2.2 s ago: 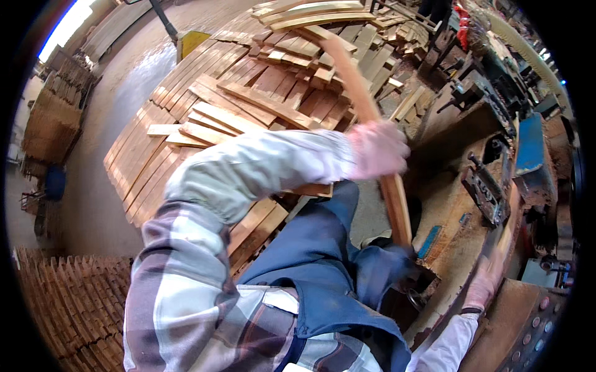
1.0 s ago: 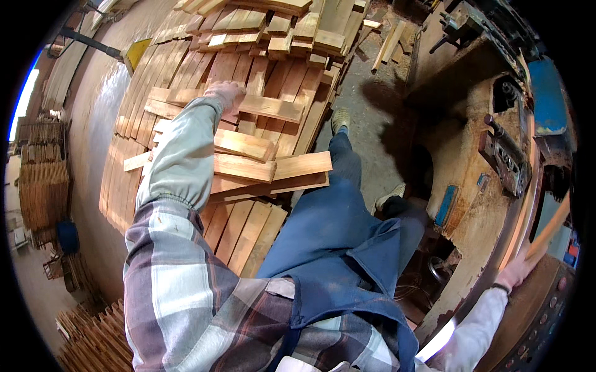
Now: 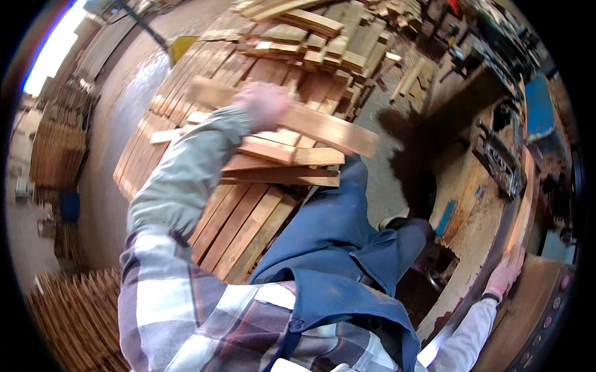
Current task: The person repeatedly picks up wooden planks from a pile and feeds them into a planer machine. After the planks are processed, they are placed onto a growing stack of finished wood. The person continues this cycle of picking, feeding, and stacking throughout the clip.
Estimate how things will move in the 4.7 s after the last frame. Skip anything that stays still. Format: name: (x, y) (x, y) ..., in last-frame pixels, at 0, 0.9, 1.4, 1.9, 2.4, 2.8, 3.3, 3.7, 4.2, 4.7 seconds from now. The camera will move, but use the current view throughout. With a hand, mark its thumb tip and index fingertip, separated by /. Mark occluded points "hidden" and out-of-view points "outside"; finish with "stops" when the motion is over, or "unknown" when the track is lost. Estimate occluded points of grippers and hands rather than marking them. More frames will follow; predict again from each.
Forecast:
wooden plank: (284, 116) (493, 284) (526, 203) (526, 203) hidden hidden hidden hidden hidden hidden
wooden plank: (284, 123) (506, 310) (544, 211) (510, 250) (531, 205) hidden hidden hidden hidden hidden
wooden plank: (247, 146) (247, 146) (247, 146) (251, 141) (209, 139) (446, 165) (494, 276) (523, 206) (523, 206) hidden
wooden plank: hidden (249, 125) (250, 126) (240, 134) (211, 133) (452, 158) (514, 288) (549, 190) (490, 286) (528, 188)
wooden plank: hidden hidden hidden hidden hidden (264, 164) (267, 164) (275, 156) (275, 141) (358, 124)
wooden plank: hidden hidden hidden hidden hidden hidden hidden hidden (270, 146) (362, 121)
left hand: (280, 126)/(293, 103) (268, 139)/(271, 124) (253, 138)/(257, 123) (250, 169)/(266, 137) (257, 157)/(269, 127) (474, 225)/(478, 225) (292, 174)/(293, 145) (262, 171)/(263, 141) (251, 157)/(251, 129) (363, 104)/(356, 91)
right hand: (508, 256)/(517, 247) (454, 347)/(474, 350) (502, 263)/(522, 263) (469, 310)/(484, 301) (497, 211)/(511, 197) (453, 293)/(486, 265) (461, 341)/(479, 343) (519, 248)/(534, 248) (452, 340)/(467, 332) (503, 231)/(513, 216)

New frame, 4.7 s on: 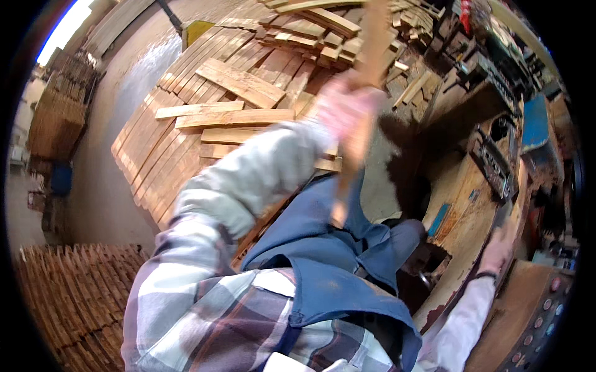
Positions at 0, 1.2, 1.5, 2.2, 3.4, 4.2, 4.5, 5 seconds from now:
wooden plank: (361, 116) (512, 196) (512, 196) hidden hidden hidden hidden hidden
wooden plank: (367, 112) (535, 205) (492, 274) (519, 175) hidden hidden hidden hidden
wooden plank: (235, 118) (225, 107) (217, 114) (239, 143) (459, 293) (516, 191) (516, 191) hidden
wooden plank: (198, 110) (198, 110) (203, 114) (240, 146) (473, 300) (480, 292) (469, 297) (516, 200)
long wooden plank: hidden (274, 158) (274, 158) (274, 158) (274, 158) (274, 158) (289, 152) (283, 152)
long wooden plank: hidden (276, 173) (276, 173) (276, 173) (276, 173) (289, 167) (295, 158) (289, 157)
left hand: (370, 95)/(364, 84) (211, 120)/(215, 101) (208, 123)/(217, 104) (233, 159)/(232, 136) (270, 227)/(265, 198) (305, 185)/(312, 157) (302, 161)/(313, 141) (308, 147)/(318, 126)
right hand: (493, 231)/(503, 217) (514, 243)/(529, 241) (451, 326)/(468, 324) (511, 221)/(520, 216) (422, 356)/(446, 356) (448, 329)/(467, 326) (432, 343)/(450, 338) (502, 238)/(511, 233)

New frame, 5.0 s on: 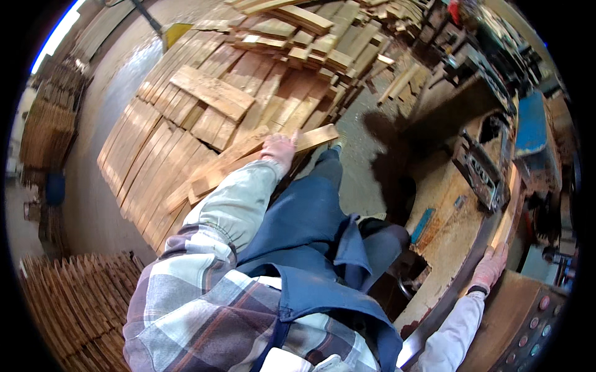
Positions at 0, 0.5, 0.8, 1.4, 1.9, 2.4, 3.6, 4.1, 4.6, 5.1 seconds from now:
long wooden plank: (261, 156) (449, 149) (450, 314) (481, 269) (461, 289) (493, 236) hidden hidden hidden hidden
long wooden plank: (265, 163) (460, 152) (458, 318) (487, 273) (467, 309) (512, 249) (512, 226) hidden hidden hidden
wooden plank: (216, 167) (216, 167) (216, 167) (215, 96) (215, 99) (205, 98) (493, 164) (458, 310) (501, 227) hidden
wooden plank: (216, 86) (216, 86) (216, 86) (216, 86) (211, 101) (203, 101) (501, 166) (466, 313) (537, 252) (455, 308)
wooden plank: (207, 99) (207, 99) (207, 99) (207, 99) (207, 99) (207, 99) (207, 99) (207, 99) (200, 118) (228, 218)
left hand: (284, 152)/(294, 130) (479, 137)/(456, 94) (352, 179)/(347, 135) (216, 135)/(218, 117) (213, 104)/(226, 90) (207, 120)/(222, 98) (516, 125)/(501, 110) (363, 132)/(340, 112) (213, 128)/(193, 126) (217, 256)/(205, 228)
right hand: (491, 248)/(502, 243) (406, 266)/(442, 243) (399, 354)/(427, 353) (449, 310)/(471, 309) (413, 353)/(440, 356) (485, 269)/(504, 276) (431, 293)/(487, 278) (406, 359)/(428, 361) (502, 274)/(516, 283) (400, 370)/(419, 369)

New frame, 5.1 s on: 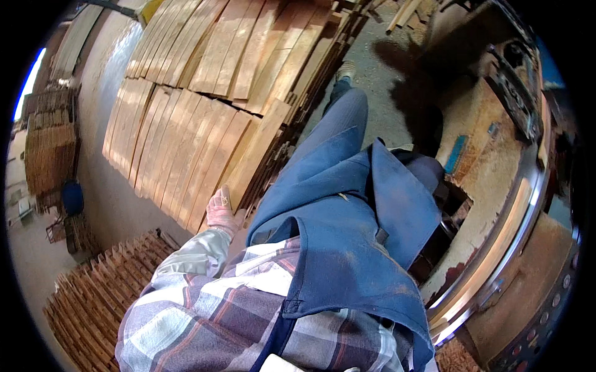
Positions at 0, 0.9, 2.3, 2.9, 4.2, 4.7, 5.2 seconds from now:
wooden plank: (494, 251) (540, 208) hidden hidden hidden hidden hidden
wooden plank: (244, 167) (443, 55) (546, 140) hidden hidden hidden hidden
wooden plank: (256, 158) (454, 48) (488, 251) (541, 149) hidden hidden hidden
wooden plank: hidden hidden (239, 153) (218, 88) (535, 151) (543, 112) hidden
wooden plank: hidden hidden hidden (231, 95) (549, 192) (504, 230) (554, 126)
left hand: (240, 212)/(222, 184) (462, 56)/(418, 10) (240, 180)/(230, 152) (235, 105)/(223, 76) (281, 87)/(273, 99) (266, 5)/(275, 20) outside/(288, 7)
right hand: (441, 321)/(458, 320) (424, 171)/(469, 114) (448, 307)/(463, 300) (525, 186)/(536, 175) (521, 215)/(541, 217) (443, 311)/(458, 303) (512, 141)/(528, 116)

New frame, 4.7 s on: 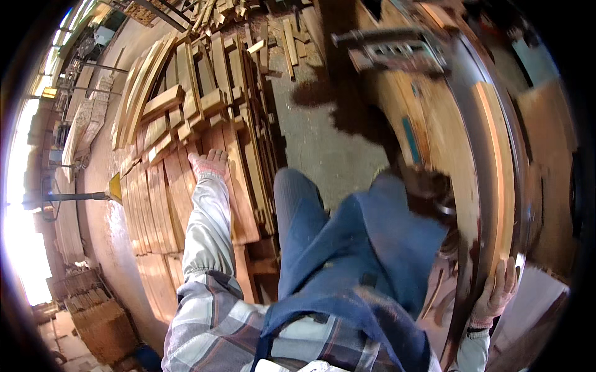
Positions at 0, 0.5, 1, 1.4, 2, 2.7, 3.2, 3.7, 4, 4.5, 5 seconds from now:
wooden plank: (496, 167) (450, 25) hidden hidden hidden hidden hidden hidden hidden hidden hidden
bundle of wooden planks: (172, 98) (167, 84) (167, 79) (161, 76) (167, 103) (218, 208) (238, 229) (238, 236) (207, 209) (182, 210) (193, 196)
curved wooden plank: hidden hidden hidden hidden hidden (179, 57) (179, 57) (174, 67) (184, 70) (186, 91) (480, 136)
curved wooden plank: hidden (156, 81) (156, 81) (158, 80) (156, 96) (215, 247) (206, 250) (196, 254) (189, 256) (185, 232) (176, 188)
left hand: (188, 153)/(205, 154) (213, 119)/(206, 136) (215, 113)/(217, 126) (216, 115)/(221, 126) (221, 145)/(228, 152) (179, 326)/(187, 327) (216, 310)/(220, 322) (221, 299)/(227, 304) (203, 267)/(203, 278) (167, 238)/(176, 238) (153, 199)/(158, 194)
right hand: (496, 279)/(503, 263) (428, 102)/(420, 58) (221, 47)/(208, 37) (212, 47)/(210, 46) (230, 61)/(229, 56) (294, 257)/(300, 251) (186, 68)/(190, 65) (198, 56)/(197, 49) (198, 65)/(205, 68) (223, 90)/(225, 84) (484, 247)/(502, 221)

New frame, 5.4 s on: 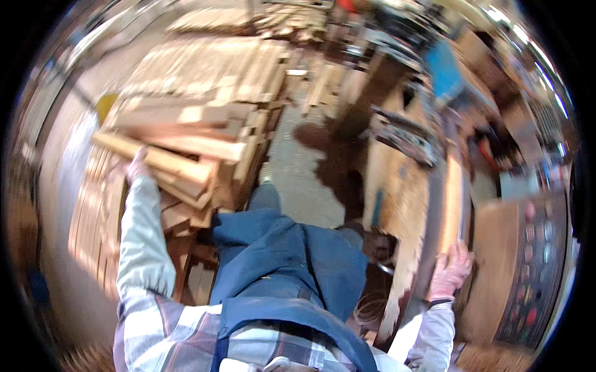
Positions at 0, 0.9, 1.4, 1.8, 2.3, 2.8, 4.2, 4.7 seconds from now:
wooden plank: hidden (175, 145) (428, 237) (459, 203) (470, 191) hidden hidden hidden
curved wooden plank: (152, 156) (153, 162) (150, 156) (166, 154) (409, 184) (475, 231) (485, 138) (443, 244)
wooden plank: hidden hidden (161, 169) (176, 170) (442, 235) (443, 247) (467, 160) (467, 160)
bunch of wooden planks: hidden hidden (179, 139) (179, 139) (179, 139) (179, 139) (193, 117) (188, 155)
left hand: (143, 147)/(139, 152) (144, 156)/(139, 158) (134, 152)/(144, 151) (148, 150)/(156, 142) (422, 198)/(412, 188) (320, 183)/(323, 150) (189, 140)/(191, 106) (168, 172)/(183, 141)
right hand: (443, 257)/(453, 247) (246, 174)/(247, 150) (396, 318)/(415, 305) (438, 250)/(446, 243) (404, 284)/(443, 256) (436, 302)/(462, 298) (457, 206)/(480, 205) (423, 316)/(438, 304)

